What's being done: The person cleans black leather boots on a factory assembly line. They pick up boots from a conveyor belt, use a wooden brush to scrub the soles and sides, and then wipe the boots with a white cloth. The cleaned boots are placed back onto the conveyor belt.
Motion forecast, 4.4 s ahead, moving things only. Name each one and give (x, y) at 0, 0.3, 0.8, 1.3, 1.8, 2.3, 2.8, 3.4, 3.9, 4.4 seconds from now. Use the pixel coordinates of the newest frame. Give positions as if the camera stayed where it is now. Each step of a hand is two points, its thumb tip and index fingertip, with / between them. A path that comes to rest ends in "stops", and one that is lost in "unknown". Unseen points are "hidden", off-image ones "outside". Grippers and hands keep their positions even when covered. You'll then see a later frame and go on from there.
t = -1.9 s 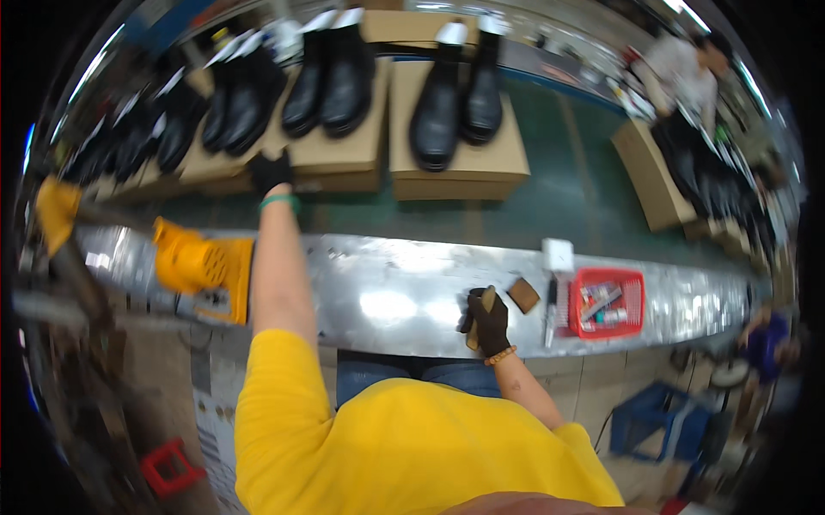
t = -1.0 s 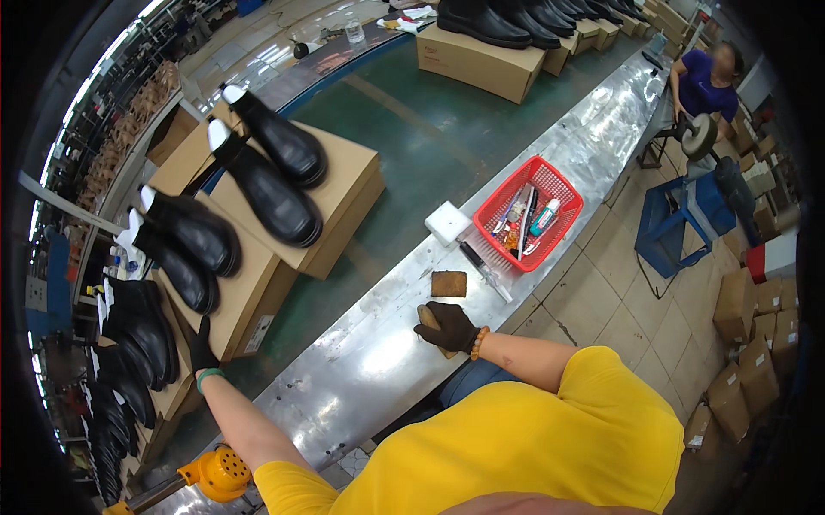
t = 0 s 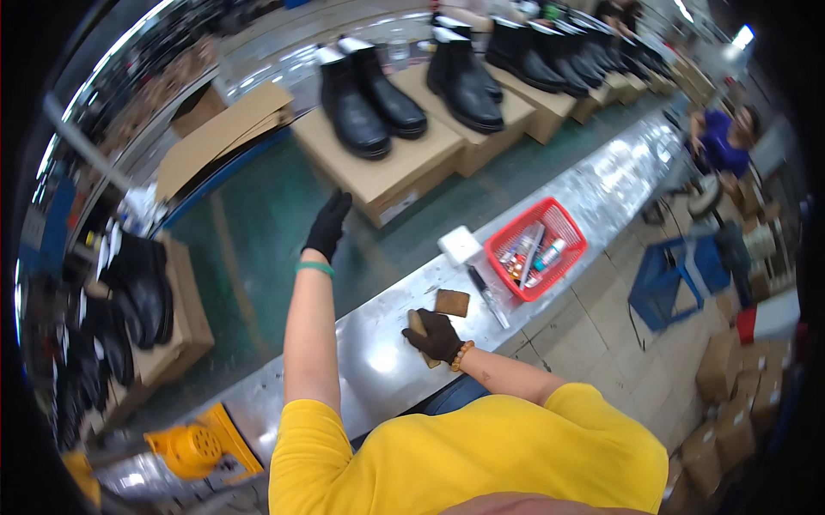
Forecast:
wooden brush: (423, 337) (434, 335) (434, 329) (433, 328) (430, 330) (422, 334) (420, 332) (380, 333) (382, 330) (382, 338)
black leather boot: hidden hidden hidden (94, 384) (94, 384) (94, 384) (94, 384) (94, 384) (94, 384) (90, 344)
black leather boot: (110, 335) (110, 335) (110, 335) (110, 335) (110, 335) (110, 335) (110, 335) (110, 335) (110, 335) (112, 318)
cardboard shoe box: (123, 421) (123, 421) (123, 421) (123, 421) (123, 421) (123, 421) (123, 421) (123, 421) (123, 421) (130, 353)
cardboard shoe box: (174, 315) (174, 315) (177, 317) (186, 328) (253, 266) (304, 215) (323, 210) stops
black leather boot: (126, 291) (126, 291) (132, 291) (143, 292) (214, 229) (278, 161) (290, 164) stops
black leather boot: (151, 286) (151, 286) (151, 272) (161, 268) (253, 206) (331, 144) (345, 141) stops
cardboard shoe box: (384, 161) (451, 158) stops
black leather boot: (351, 107) (421, 83) stops
black leather boot: (384, 93) (458, 70) stops
cardboard shoe box: (480, 122) (502, 131) stops
black leather boot: (460, 85) (491, 88) stops
black leather boot: (474, 64) (496, 64) (496, 64) (496, 64) (496, 64) (496, 64) (496, 64) hidden hidden hidden
left hand: (350, 198)/(340, 190) (206, 304)/(203, 307) (185, 319)/(183, 326) (234, 298)/(212, 296) (313, 238)/(317, 242) (351, 228)/(358, 227) (318, 349)/(291, 338) (329, 349)/(302, 340) (209, 345)/(213, 335) (158, 340)/(158, 349)
right hand: (403, 334)/(415, 325) (419, 326)/(429, 323) (418, 320)/(429, 315) (415, 319)/(427, 314) (413, 321)/(424, 315) (401, 330)/(410, 318) (400, 325)/(410, 315) (371, 331)/(354, 316) (375, 328)/(364, 320) (377, 335)/(367, 328)

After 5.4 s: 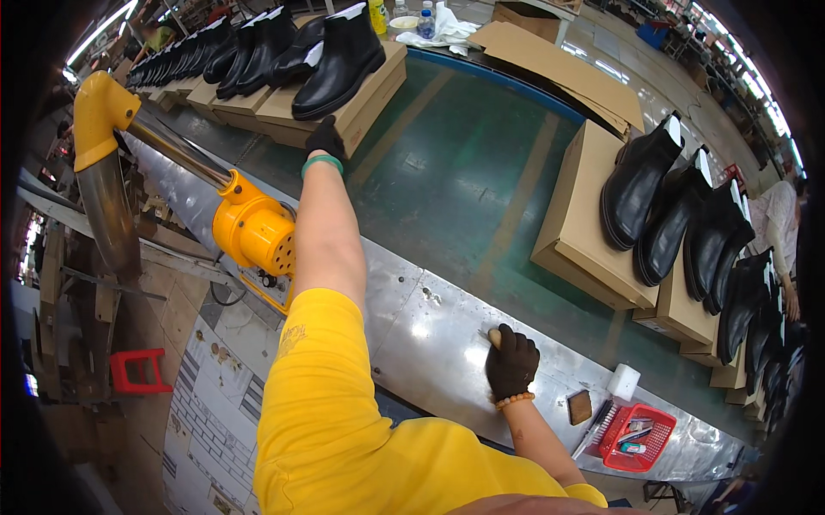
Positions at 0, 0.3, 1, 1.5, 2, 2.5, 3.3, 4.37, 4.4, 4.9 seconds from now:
wooden brush: (500, 348) (494, 346) (498, 332) (496, 329) (494, 333) (494, 333) (499, 321) (524, 405) stops
black leather boot: (297, 54) (297, 69) (412, 93) (478, 105) (483, 102) (482, 104) (330, 341) (433, 376) stops
black leather boot: (339, 67) (357, 73) (488, 128) (547, 178) stops
cardboard shoe box: (338, 106) (327, 123) (422, 183) (489, 212) stops
left hand: (336, 120)/(332, 122) (380, 133)/(365, 132) (494, 187)/(493, 211) (524, 235)/(519, 240) (464, 131)/(447, 135) (488, 115)/(453, 118) (283, 349)/(273, 301) (376, 353)/(393, 345) (376, 352)/(392, 345) (370, 361)/(382, 332)
right hand: (495, 336)/(502, 329) (490, 336)/(495, 328) (496, 325)/(498, 319) (494, 323)/(498, 317) (491, 327)/(495, 315) (489, 328)/(494, 317) (491, 315)/(497, 303) (529, 383)/(513, 384) (529, 383)/(513, 385) (515, 387)/(507, 391)

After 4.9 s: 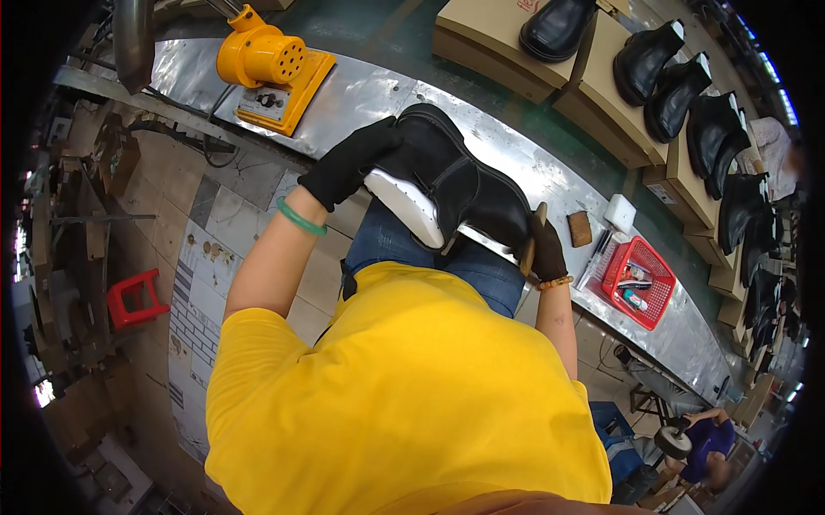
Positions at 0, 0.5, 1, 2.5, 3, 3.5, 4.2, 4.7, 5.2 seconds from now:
wooden brush: (534, 239) (532, 243) (580, 235) hidden hidden hidden (593, 225) (561, 157) (497, 196)
black leather boot: (445, 183) (454, 181) (555, 201) (584, 243) (583, 247) (562, 237) (539, 206) (444, 96) (421, 91)
left hand: (390, 144)/(402, 124) (418, 156)/(421, 118) (556, 258)/(575, 155) (534, 211)/(579, 151) (529, 156)/(542, 144) (504, 187)/(505, 144) (505, 195)/(519, 141) (423, 88)/(453, 82) (420, 89)/(415, 82)
right hand: (532, 214)/(521, 223) (526, 224)/(522, 227) (558, 205)/(546, 192) (612, 276)/(599, 251) (616, 285)/(604, 259) (625, 266)/(614, 240) (617, 202)/(600, 175) (560, 115)/(555, 88) (466, 157)/(478, 142)

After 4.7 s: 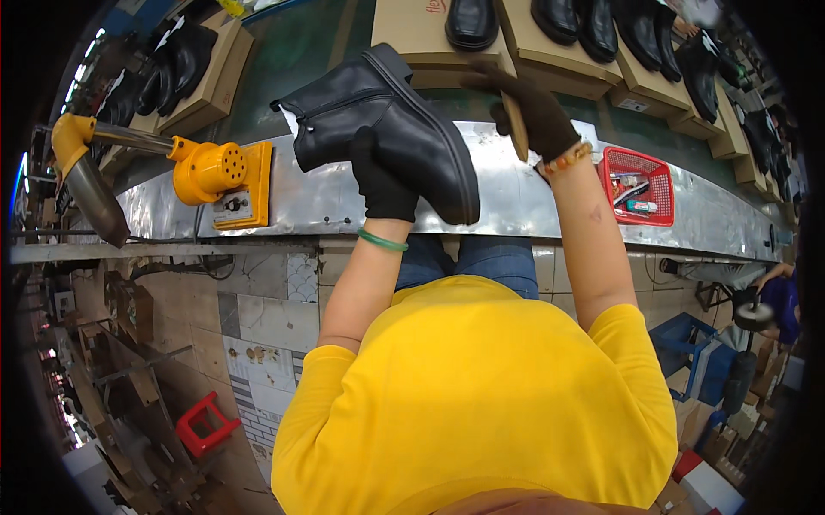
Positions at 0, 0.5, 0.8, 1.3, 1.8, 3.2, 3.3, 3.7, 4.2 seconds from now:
wooden brush: (516, 125) (479, 192) (459, 191) (426, 184) (384, 206) (469, 189) stops
black leather boot: (384, 129) (362, 134) (337, 136) (293, 159) (253, 209) (183, 273) (185, 274) (186, 273) (190, 279)
left hand: (361, 132)/(384, 111) (359, 134)/(353, 130) (351, 152)/(333, 143) (345, 207)/(335, 188) (289, 243)/(294, 211) (182, 265)/(176, 268) (188, 267)/(178, 273) (195, 267)/(181, 270) (193, 281)/(188, 270)
right hand: (493, 88)/(475, 65) (433, 173)/(437, 152) (418, 194)/(416, 160) (397, 209)/(387, 162) (359, 236)/(338, 190) (449, 180)/(447, 165) stops

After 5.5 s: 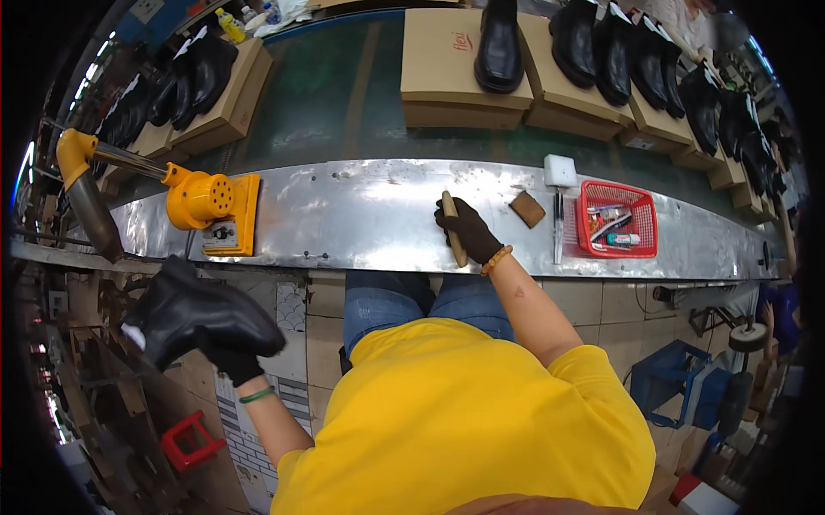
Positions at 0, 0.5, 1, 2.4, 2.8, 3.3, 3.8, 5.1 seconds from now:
wooden brush: (454, 229) (490, 184) (430, 148) (426, 148) (444, 145) (445, 146) (431, 140) (426, 133)
black leather boot: (200, 318) (400, 229) (401, 235) (401, 216) (408, 218) stops
left hand: (195, 328)/(207, 299) (399, 244)/(419, 238) (349, 231)/(311, 209) (376, 210)/(330, 166) (381, 200)/(333, 158) (378, 203)/(331, 159) stops
right hand: (438, 219)/(438, 208) (493, 153)/(490, 162) (443, 103)/(426, 124) (406, 131)/(410, 146) (448, 109)/(439, 131) (458, 107)/(445, 125) (418, 113)/(418, 128) (415, 99)/(415, 118)

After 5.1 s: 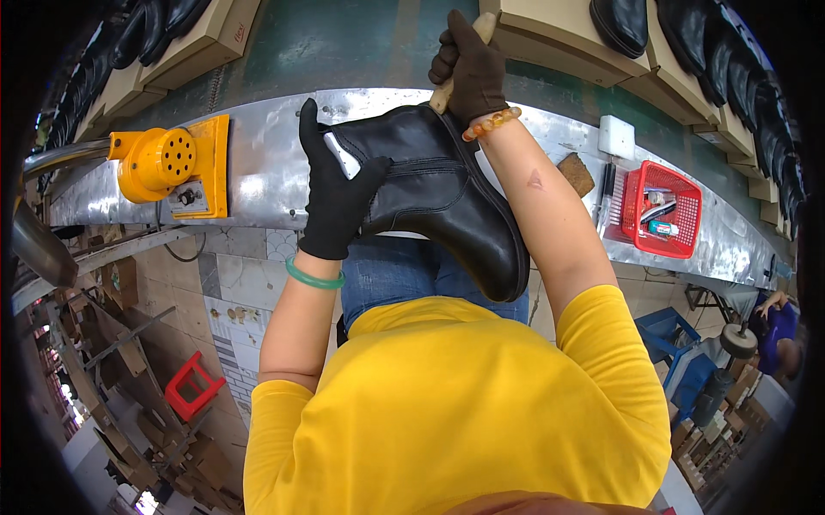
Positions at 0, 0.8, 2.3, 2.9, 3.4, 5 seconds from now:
wooden brush: (463, 63) (495, 92) (483, 88) (490, 82) (480, 83) (540, 155)
black leather boot: (432, 187) (432, 185) (432, 186) (430, 187) (432, 189) (493, 225)
left hand: (383, 164)/(317, 101) (389, 166)/(318, 103) (395, 164)/(328, 97) (380, 169)/(309, 108) (382, 169)/(310, 110) (452, 223)/(375, 122)
right hand: (451, 15)/(448, 40) (505, 47)/(487, 64) (471, 37)/(468, 56) (507, 31)/(489, 53) (477, 30)/(469, 54) (528, 144)/(544, 121)

